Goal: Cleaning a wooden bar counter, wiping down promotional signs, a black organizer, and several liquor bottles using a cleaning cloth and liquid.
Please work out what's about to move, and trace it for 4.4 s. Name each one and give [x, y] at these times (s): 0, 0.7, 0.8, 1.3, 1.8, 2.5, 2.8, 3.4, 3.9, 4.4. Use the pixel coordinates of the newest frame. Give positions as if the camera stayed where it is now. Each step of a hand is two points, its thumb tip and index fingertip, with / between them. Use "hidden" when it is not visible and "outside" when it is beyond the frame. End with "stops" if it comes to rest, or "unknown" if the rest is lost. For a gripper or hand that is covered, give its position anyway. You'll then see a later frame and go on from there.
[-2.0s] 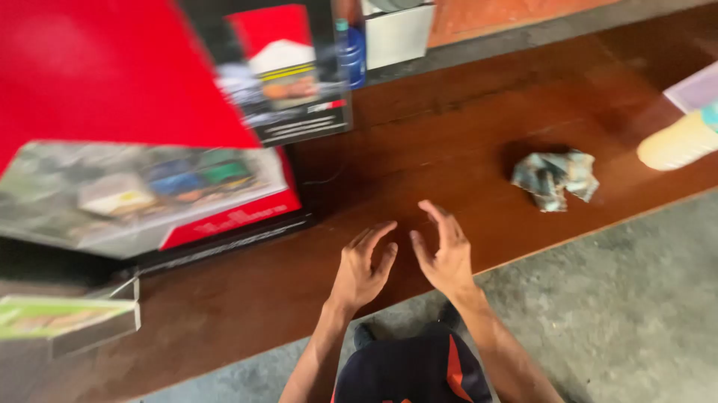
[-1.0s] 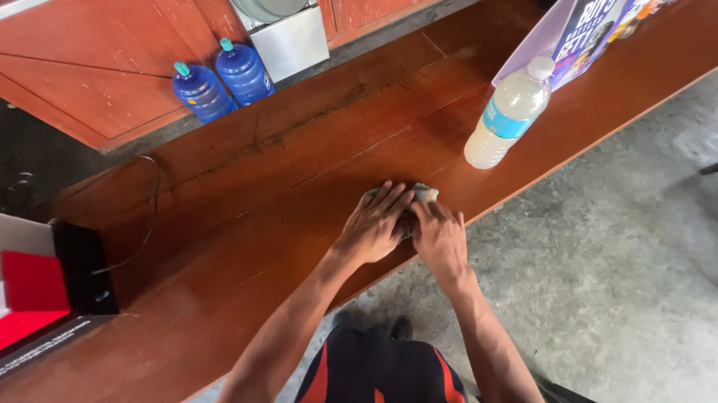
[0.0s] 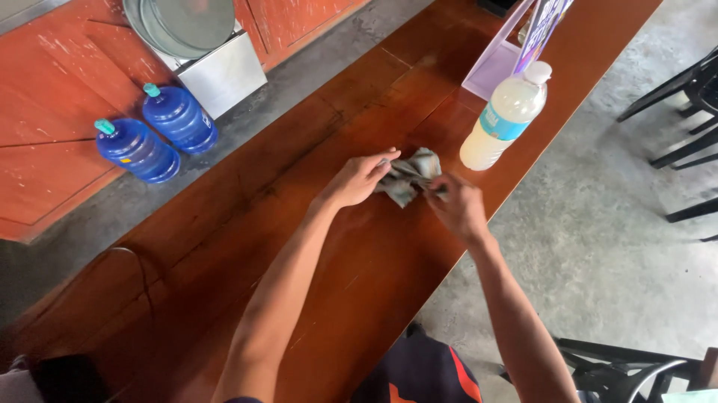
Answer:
striped grey cleaning cloth: [408, 177] [415, 235] [411, 220] [382, 167] [362, 93] [352, 120] [371, 175] [386, 214] [348, 123] [332, 84]
left hand: [388, 162]/[398, 150] [390, 206]/[398, 182] [416, 227]/[413, 205] [391, 166]/[374, 140] [354, 97]/[349, 72] [352, 126]/[331, 109] [377, 185]/[347, 163] [383, 218]/[356, 189] [344, 128]/[326, 104] [312, 88]/[304, 79]
right hand: [430, 194]/[436, 186] [440, 225]/[439, 203] [411, 245]/[413, 214] [372, 183]/[379, 143] [347, 103]/[355, 71] [347, 139]/[346, 105] [370, 197]/[362, 159] [382, 224]/[387, 183] [343, 140]/[354, 100] [321, 103]/[327, 63]

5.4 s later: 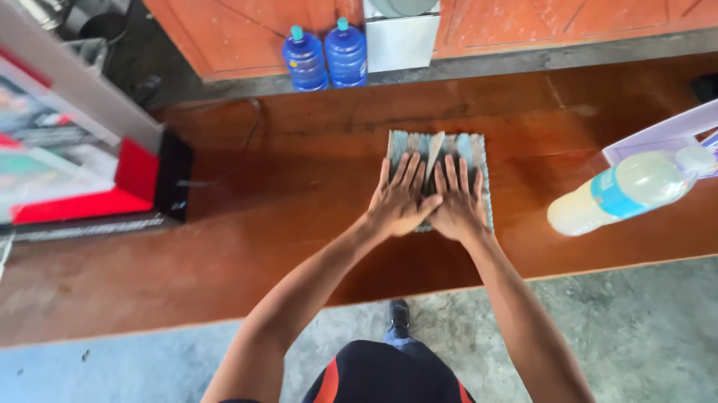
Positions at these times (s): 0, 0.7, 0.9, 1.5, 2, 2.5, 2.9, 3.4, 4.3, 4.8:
striped grey cleaning cloth: [438, 177] [362, 256] [333, 212] [257, 125] [242, 117] [255, 154] [280, 217] [330, 283] [565, 294] [681, 238]
plastic bottle with blue label: [623, 191] [623, 191] [623, 191] [623, 191] [623, 191] [623, 191] [623, 191] [623, 191] [623, 191] [583, 202]
left hand: [440, 198]/[421, 162] [375, 269]/[347, 228] [346, 208]/[315, 178] [264, 119]/[228, 105] [237, 100]/[208, 93] [256, 155]/[233, 139] [283, 219]/[257, 195] [341, 290]/[313, 256] [564, 329]/[541, 284] [604, 249]/[556, 199]
right hand: [428, 205]/[442, 165] [365, 270]/[362, 228] [333, 218]/[329, 180] [248, 139]/[238, 105] [230, 120]/[225, 94] [251, 170]/[243, 137] [277, 231]/[271, 195] [330, 288]/[324, 256] [552, 311]/[554, 293] [669, 217]/[679, 207]

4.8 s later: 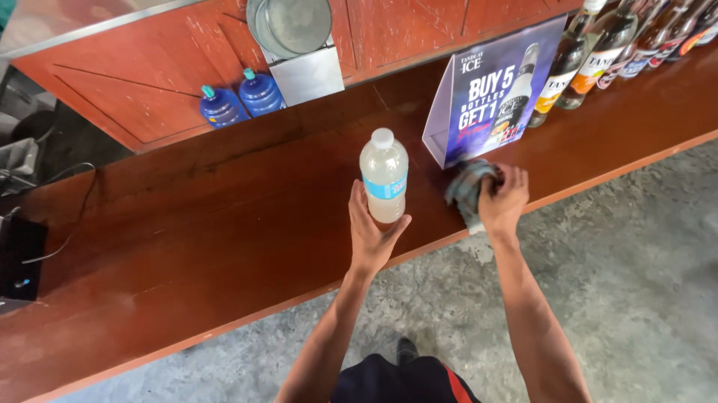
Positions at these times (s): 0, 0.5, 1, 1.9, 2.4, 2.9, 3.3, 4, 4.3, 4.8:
striped grey cleaning cloth: [471, 193] [464, 187] [464, 187] [478, 190] [491, 191] [489, 181] [481, 201] [192, 221] [146, 202] [173, 211]
plastic bottle with blue label: [385, 179] [382, 178] [361, 171] [338, 172] stops
purple Tanduay Ice tent sign: [494, 96] [494, 96] [494, 96] [496, 92] [486, 127] [479, 152] [443, 191] [231, 259] [128, 270] [46, 302]
left hand: [407, 217]/[358, 182] [405, 204]/[374, 177] [384, 200]/[359, 174] [456, 156]/[437, 135] [437, 184]/[437, 169] [432, 176]/[400, 138] [397, 215]/[383, 188] [201, 271]/[199, 242] [139, 257]/[143, 217] [61, 242]/[87, 218]
right hand: [484, 177]/[488, 166] [512, 140]/[542, 119] [496, 131]/[529, 108] [494, 177]/[488, 176] [508, 202]/[512, 191] [473, 198]/[469, 185] [445, 210]/[453, 196] [201, 253]/[197, 229] [177, 202]/[185, 180] [191, 189]/[216, 172]

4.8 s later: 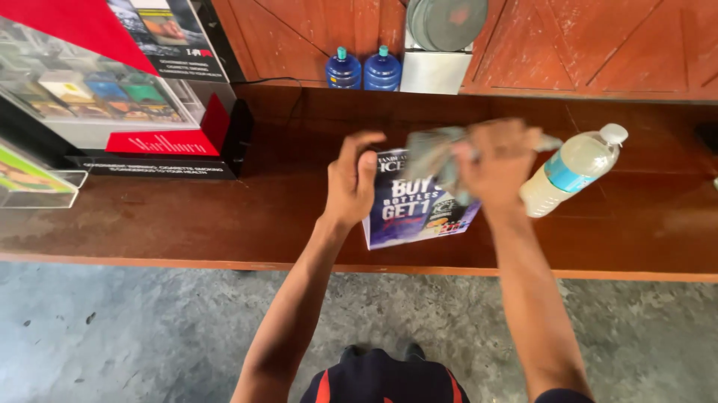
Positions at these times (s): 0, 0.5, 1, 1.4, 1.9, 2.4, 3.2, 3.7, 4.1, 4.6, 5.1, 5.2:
striped grey cleaning cloth: [454, 157] [469, 161] [424, 226] [459, 174] [475, 186] [410, 247] [415, 241] [445, 199] [424, 121] [407, 211] [436, 155] [435, 158]
purple Tanduay Ice tent sign: [417, 199] [421, 215] [435, 191] [427, 199] [427, 191] [429, 188] [396, 180] [406, 175] [402, 187] [403, 155] [401, 169] [401, 170]
left hand: [370, 150]/[376, 136] [412, 160]/[424, 154] [421, 157]/[426, 148] [460, 149]/[458, 126] [452, 153]/[456, 123] [444, 150]/[450, 120] [384, 128]/[410, 133] [417, 147]/[433, 121] [404, 139]/[409, 83] [403, 131]/[417, 89] [406, 123]/[410, 76] [408, 122]/[411, 77]
right hand: [453, 142]/[476, 135] [441, 191]/[479, 158] [420, 239]/[431, 219] [431, 187]/[453, 151] [459, 180]/[476, 165] [370, 271]/[384, 252] [407, 247]/[409, 236] [419, 239]/[416, 243] [412, 133]/[419, 108] [383, 237]/[411, 200] [420, 146]/[424, 131] [419, 151]/[419, 140]

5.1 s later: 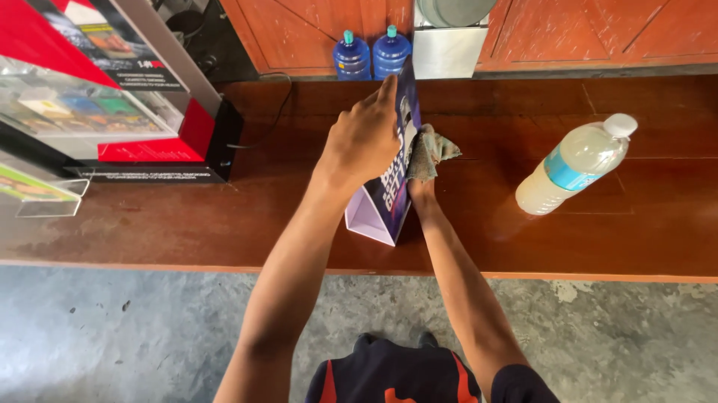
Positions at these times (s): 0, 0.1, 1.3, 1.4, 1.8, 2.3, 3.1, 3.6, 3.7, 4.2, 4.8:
striped grey cleaning cloth: [430, 151] [430, 154] [398, 215] [404, 204] [421, 167] [398, 224] [393, 235] [365, 205] [337, 217] [284, 220] [290, 220]
purple Tanduay Ice tent sign: [390, 168] [391, 169] [351, 140] [351, 140] [346, 145] [349, 168] [346, 163] [266, 175] [252, 172] [206, 174] [214, 168]
left hand: [386, 124]/[388, 72] [388, 123]/[390, 73] [309, 96]/[300, 66] [313, 103]/[306, 66] [293, 120]/[282, 80] [271, 178]/[276, 131] [296, 184]/[299, 119] [173, 164]/[200, 123] [155, 156]/[177, 128] [87, 146]/[109, 119] [88, 153]/[103, 118]
right hand: [413, 142]/[419, 125] [414, 146]/[415, 134] [399, 196]/[394, 191] [402, 177]/[395, 173] [421, 159]/[408, 164] [418, 204]/[400, 181] [389, 242]/[393, 220] [363, 215]/[358, 203] [328, 226]/[324, 211] [275, 236]/[278, 222] [281, 232]/[283, 218]

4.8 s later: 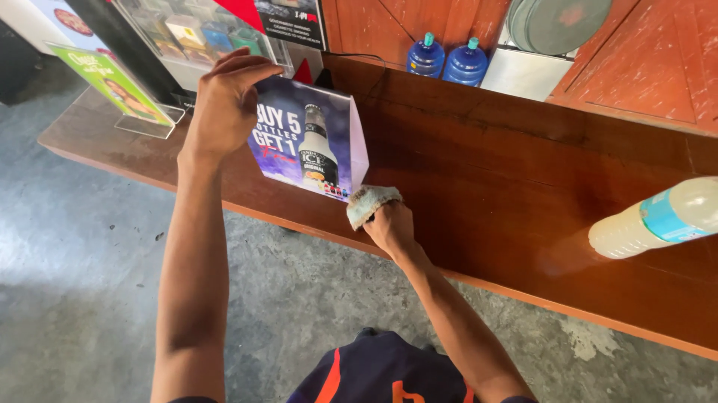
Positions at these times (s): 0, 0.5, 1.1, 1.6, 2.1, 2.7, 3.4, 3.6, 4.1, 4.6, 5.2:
striped grey cleaning cloth: [371, 204] [463, 231] [533, 187] [540, 235] [564, 287] outside outside outside outside [599, 336] [677, 289]
plastic bottle with blue label: [657, 221] [657, 221] [657, 221] [657, 221] [657, 221] [657, 221] [657, 221] [657, 221] [657, 221] [587, 233] outside
purple Tanduay Ice tent sign: [305, 139] [296, 150] stops
left hand: [248, 96]/[277, 66] [479, 283]/[486, 249] [544, 213]/[532, 179] [558, 279]/[536, 234] [571, 321]/[564, 286] outside outside outside outside [601, 350]/[589, 307] [678, 307]/[682, 261]
right hand: [360, 212]/[365, 200] [442, 279]/[443, 258] [497, 219]/[520, 184] [505, 287]/[519, 244] [538, 320]/[550, 289] [715, 383]/outside outside outside outside [634, 267]/[650, 214] outside

